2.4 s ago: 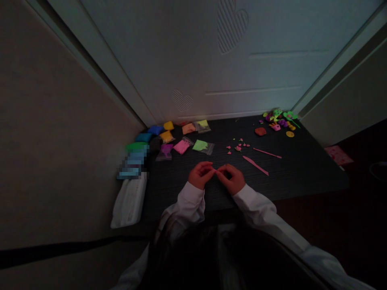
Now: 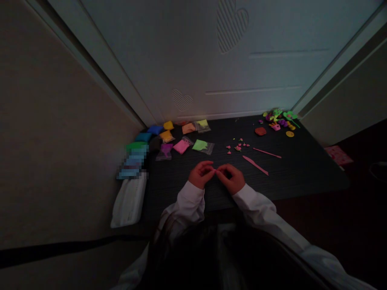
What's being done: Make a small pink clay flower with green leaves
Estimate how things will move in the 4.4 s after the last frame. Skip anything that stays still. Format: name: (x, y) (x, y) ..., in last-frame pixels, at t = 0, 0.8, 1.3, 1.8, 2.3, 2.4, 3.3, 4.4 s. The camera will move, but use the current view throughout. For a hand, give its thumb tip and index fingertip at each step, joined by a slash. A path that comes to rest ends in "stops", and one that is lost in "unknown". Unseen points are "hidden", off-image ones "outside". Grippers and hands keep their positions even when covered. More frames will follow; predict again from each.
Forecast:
small pink clay petal: (216, 170) (216, 170) (216, 169) (216, 168) (216, 168) (216, 169) (215, 170) (233, 163)
right hand: (218, 173)/(217, 172) (219, 173)/(218, 173) (217, 173)/(217, 172) (219, 171)/(218, 170) (218, 172)/(218, 172) (219, 172)/(218, 172) (218, 173)/(217, 172) (235, 164)/(235, 164)

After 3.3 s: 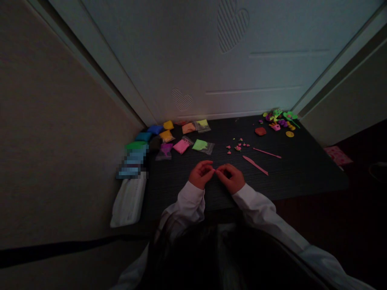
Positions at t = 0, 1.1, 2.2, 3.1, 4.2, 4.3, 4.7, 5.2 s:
pink plastic clay knife: (255, 165) (255, 165) (255, 165) (255, 165) (255, 165) (253, 163) (257, 160) (221, 173)
small pink clay petal: (215, 170) (233, 163) (228, 165) stops
left hand: (216, 171)/(212, 163) (213, 169)/(211, 163) (213, 169)/(213, 165) (206, 166)/(206, 163) (213, 172)/(213, 171) (214, 172)/(213, 171) (214, 171)/(213, 170) (207, 172)/(209, 169)
right hand: (218, 173)/(217, 172) (235, 164)/(235, 164) (230, 165)/(231, 164) (232, 167)/(228, 165) (236, 167)/(235, 160) (249, 166)/(253, 158) (259, 164)/(260, 163) (224, 178)/(222, 174)

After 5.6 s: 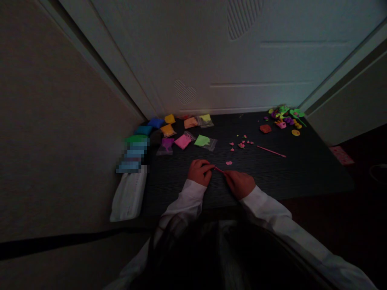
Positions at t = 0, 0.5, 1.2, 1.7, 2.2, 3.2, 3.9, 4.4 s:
pink plastic clay knife: (224, 172) (223, 171) (249, 162) (258, 164) (266, 167) stops
right hand: (226, 177)/(224, 173) (224, 176)/(223, 175) (251, 169)/(250, 164) (260, 168)/(260, 162) (224, 169)/(221, 164) stops

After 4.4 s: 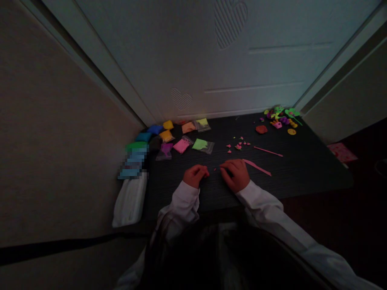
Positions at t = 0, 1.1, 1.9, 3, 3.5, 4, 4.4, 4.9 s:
right hand: (223, 171)/(220, 167) (213, 177)/(211, 170) (234, 168)/(233, 165) (240, 163)/(239, 159) (239, 164)/(240, 161) (234, 167)/(234, 165) (227, 177)/(225, 174) (229, 183)/(224, 176)

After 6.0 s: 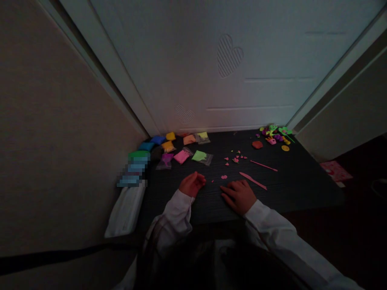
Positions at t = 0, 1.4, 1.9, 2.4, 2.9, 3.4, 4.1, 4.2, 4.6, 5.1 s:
small pink clay strip: hidden hidden hidden hidden hidden hidden (203, 180) (210, 182) (215, 182) (216, 184)
left hand: (197, 172)/(201, 176) (186, 174)/(191, 175) (185, 174)/(190, 175) (185, 175)/(190, 175) (186, 176)/(192, 175) (187, 177)/(191, 176) (202, 182)/(203, 180) (210, 187)/(210, 183) (213, 184)/(213, 180) (212, 184)/(213, 180)
right hand: (225, 196)/(221, 188) (226, 196)/(221, 188) (226, 196)/(222, 186) (227, 193)/(222, 186) (225, 197)/(219, 188) (224, 196)/(219, 187) (223, 186)/(221, 185) (222, 187)/(221, 186) stops

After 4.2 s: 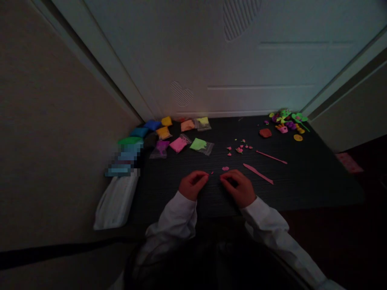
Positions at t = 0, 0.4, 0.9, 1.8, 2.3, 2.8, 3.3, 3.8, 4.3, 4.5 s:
right hand: (222, 180)/(220, 179) (221, 181)/(219, 178) (220, 183)/(217, 178) (222, 182)/(218, 179) (224, 184)/(219, 178) (224, 191)/(217, 180) stops

